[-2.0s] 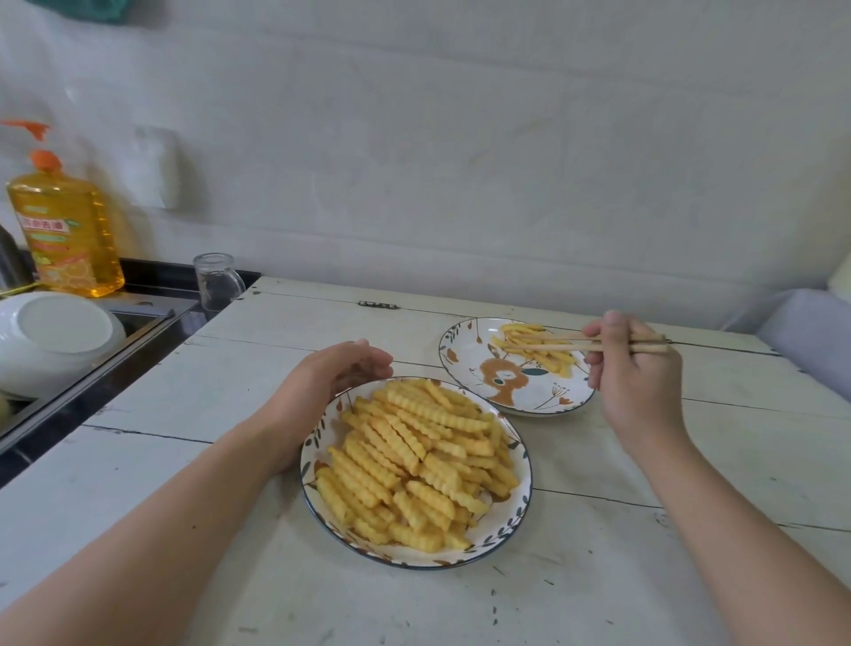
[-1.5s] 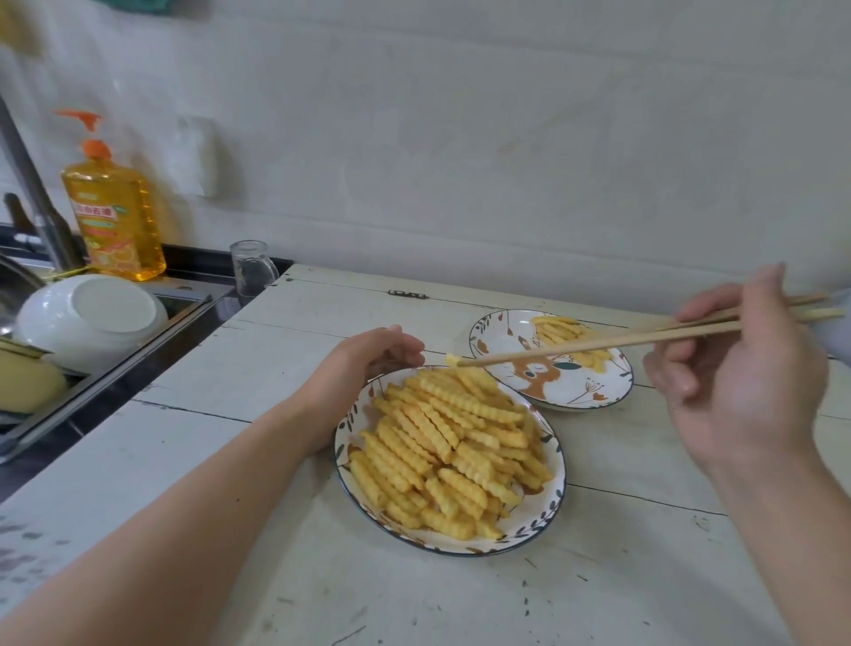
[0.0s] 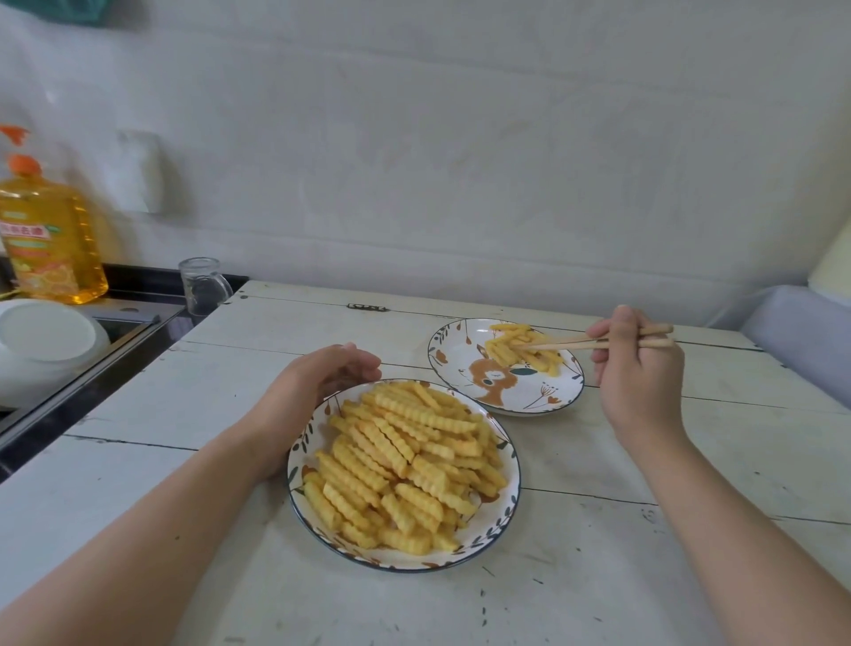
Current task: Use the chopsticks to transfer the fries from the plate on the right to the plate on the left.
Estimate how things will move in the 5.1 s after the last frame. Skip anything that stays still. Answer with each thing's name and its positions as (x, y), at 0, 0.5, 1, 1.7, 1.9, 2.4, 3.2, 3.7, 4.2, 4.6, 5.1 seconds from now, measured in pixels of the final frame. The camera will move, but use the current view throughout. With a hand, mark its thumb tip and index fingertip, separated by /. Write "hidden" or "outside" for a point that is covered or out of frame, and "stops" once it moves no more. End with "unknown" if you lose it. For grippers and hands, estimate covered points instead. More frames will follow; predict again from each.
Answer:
pair of wooden chopsticks: (592, 341) (585, 345) (589, 346) (600, 349) (606, 341) (537, 402) (593, 350) (607, 344) (614, 337) (569, 407) (606, 349)
crinkle-cut fry: hidden hidden hidden (505, 372) (497, 367) (338, 485) hidden hidden hidden hidden hidden
crinkle-cut fry: hidden hidden hidden hidden hidden hidden hidden (500, 376) (455, 360) (395, 519) hidden
right hand: (626, 304)/(588, 336) (618, 305)/(583, 337) (620, 302)/(584, 337) (627, 303)/(590, 339) (649, 296)/(602, 333) (601, 306)/(541, 384) (627, 301)/(588, 337) (648, 288)/(603, 331) (680, 276)/(622, 327) (623, 295)/(580, 377) (639, 296)/(600, 334)

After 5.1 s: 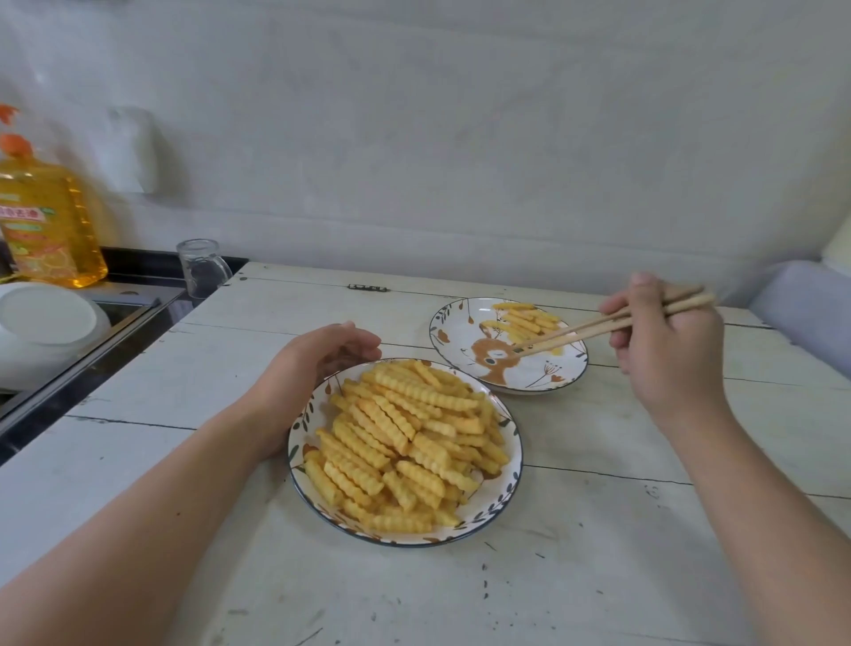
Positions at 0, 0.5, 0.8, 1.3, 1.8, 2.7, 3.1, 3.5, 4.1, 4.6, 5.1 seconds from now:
pair of wooden chopsticks: (612, 324) (624, 319) (590, 353) (641, 288) (586, 319) (527, 355) (644, 299) (605, 319) (649, 310) (608, 316) (579, 327)
crinkle-cut fry: hidden (517, 334) (419, 454) (401, 507) stops
crinkle-cut fry: hidden hidden hidden hidden (503, 326) (353, 434) hidden hidden hidden hidden hidden
crinkle-cut fry: hidden hidden hidden hidden hidden hidden (516, 304) (516, 304) (516, 304) (546, 317) (400, 381)
right hand: (647, 269)/(606, 309) (677, 268)/(625, 310) (677, 238)/(628, 313) (701, 237)/(650, 279) (614, 280)/(582, 311) (608, 265)/(550, 337) (692, 249)/(640, 290) (625, 281)/(593, 311) (685, 267)/(637, 302) (620, 285)/(595, 309) (684, 240)/(628, 301)

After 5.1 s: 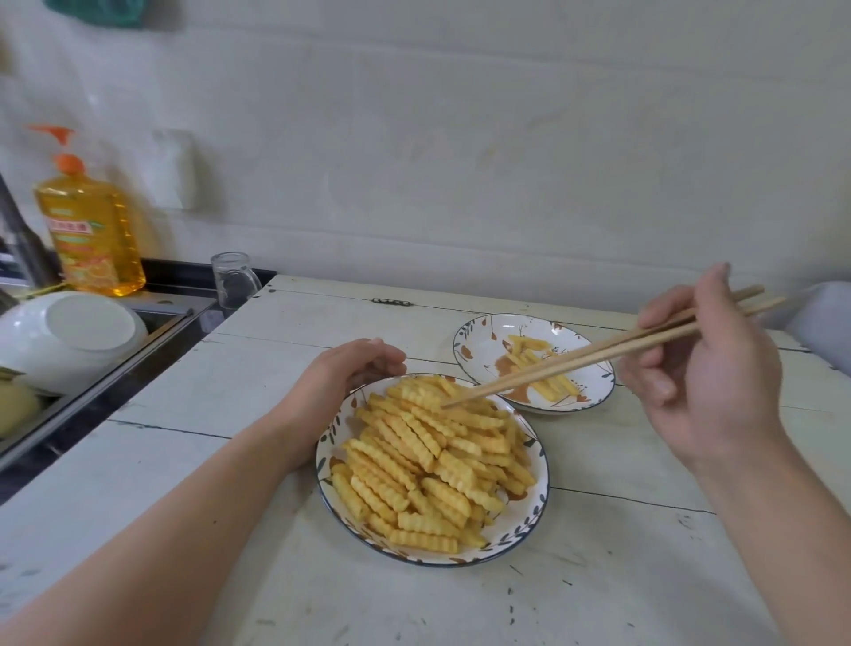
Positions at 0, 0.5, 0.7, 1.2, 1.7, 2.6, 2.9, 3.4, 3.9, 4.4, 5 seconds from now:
pair of wooden chopsticks: (609, 349) (654, 315) (681, 330) (674, 341) (623, 347) (664, 343) (696, 331) (615, 361) (613, 372) (682, 337) (638, 371)
crinkle-cut fry: hidden hidden hidden hidden hidden hidden (539, 343) (448, 456) hidden hidden hidden
right hand: (719, 265)/(660, 325) (737, 263)/(686, 309) (739, 281)/(682, 322) (739, 295)/(680, 330) (710, 265)/(653, 329) (705, 290)/(661, 327) (779, 281)/(702, 321) (725, 261)/(654, 337) (699, 264)/(651, 336) (736, 275)/(686, 321) (748, 252)/(678, 337)

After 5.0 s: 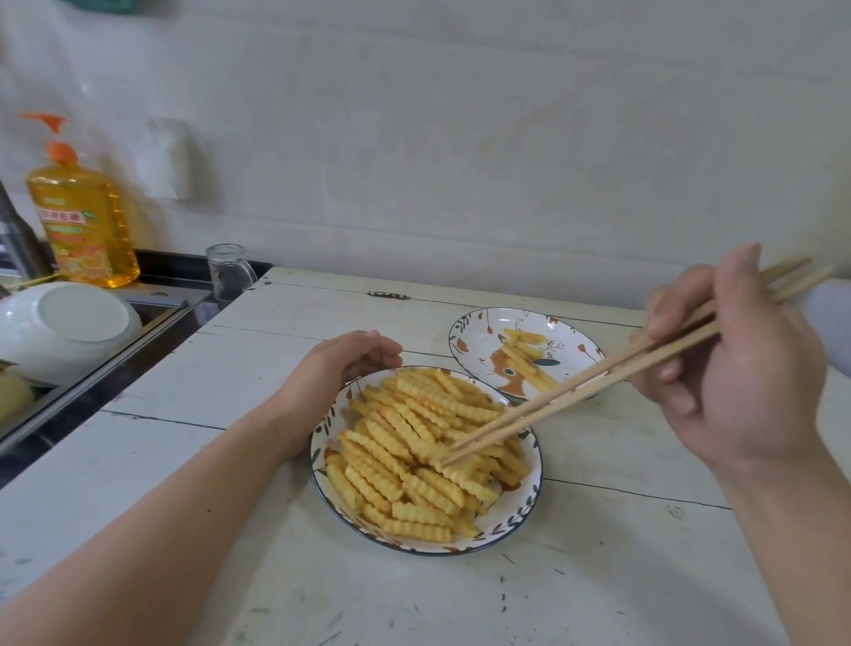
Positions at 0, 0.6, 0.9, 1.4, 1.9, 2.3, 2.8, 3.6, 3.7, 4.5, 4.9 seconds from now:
pair of wooden chopsticks: (632, 362) (622, 369) (614, 367) (637, 332) (654, 328) (644, 326) (641, 328) (637, 340) (655, 336) (643, 319) (671, 328)
crinkle-cut fry: hidden hidden hidden hidden (521, 349) (429, 371) (445, 363) (441, 379) (441, 379) hidden hidden
crinkle-cut fry: hidden hidden hidden hidden hidden hidden (539, 377) (538, 375) (540, 370) (428, 377) hidden
right hand: (742, 245)/(671, 328) (702, 256)/(651, 335) (700, 253)/(640, 334) (678, 266)/(642, 315) (718, 265)/(657, 316) (750, 246)/(679, 316) (741, 254)/(660, 317) (681, 280)/(634, 327) (718, 271)/(657, 323) (740, 246)/(680, 304) (722, 269)/(675, 315)

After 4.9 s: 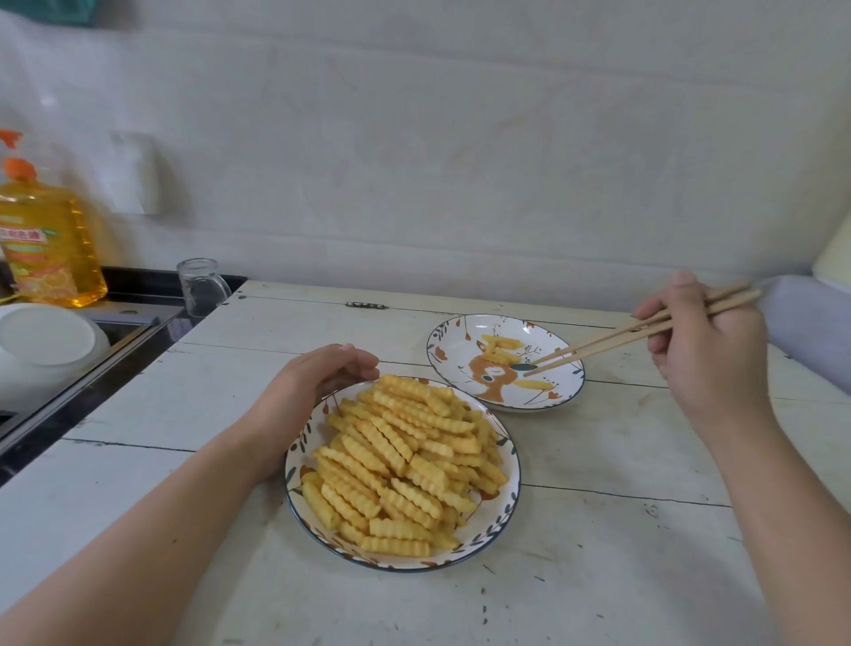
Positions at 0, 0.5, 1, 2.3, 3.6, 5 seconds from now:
pair of wooden chopsticks: (638, 330) (608, 325) (570, 330) (555, 338) (513, 309) (432, 258)
large leaf-patterned plate of fries: (403, 474) (403, 474) (403, 474) (403, 474) (355, 508) (359, 488)
short crinkle-cut fry: (535, 385) (535, 385) (535, 385) (535, 385) (535, 385) (392, 375)
left hand: (353, 347)/(378, 366) (346, 348)/(373, 364) (353, 346)/(378, 365) (353, 349)/(378, 366) (287, 414)/(333, 379) (269, 404)/(311, 377)
right hand: (683, 272)/(641, 317) (687, 255)/(642, 310) (657, 266)/(597, 315) (633, 275)/(578, 322) (541, 248)/(513, 298) (417, 168)/(424, 242)

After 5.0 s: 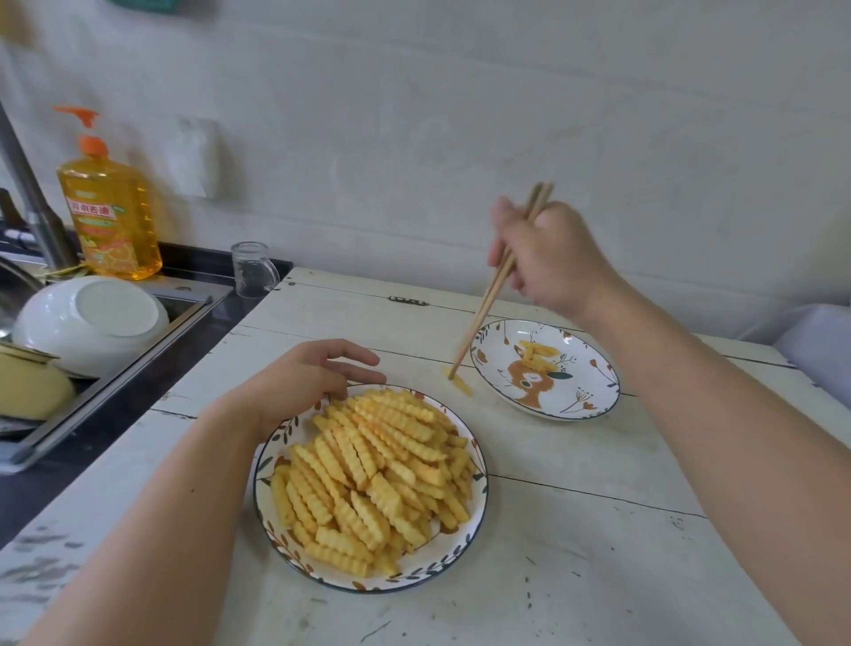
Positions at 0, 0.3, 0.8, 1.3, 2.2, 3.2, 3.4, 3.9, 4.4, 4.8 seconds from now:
pair of wooden chopsticks: (501, 278) (531, 296) (641, 364) (651, 362) (664, 365) (689, 356) (661, 360) (662, 363) (631, 375) (689, 349)
crinkle-cut fry: hidden hidden hidden hidden hidden hidden (556, 352) (561, 357) (465, 408) hidden
left hand: (330, 393)/(368, 371) (335, 392)/(369, 372) (361, 385)/(388, 368) (376, 367)/(393, 358) (376, 369)/(397, 361) stops
right hand: (497, 195)/(495, 263) (551, 205)/(535, 273) (677, 333)/(643, 358) (702, 326)/(655, 356) (714, 333)/(673, 357) (758, 322)/(719, 351) (701, 333)/(666, 353) (724, 328)/(670, 355) (717, 308)/(668, 363) (758, 311)/(712, 343)

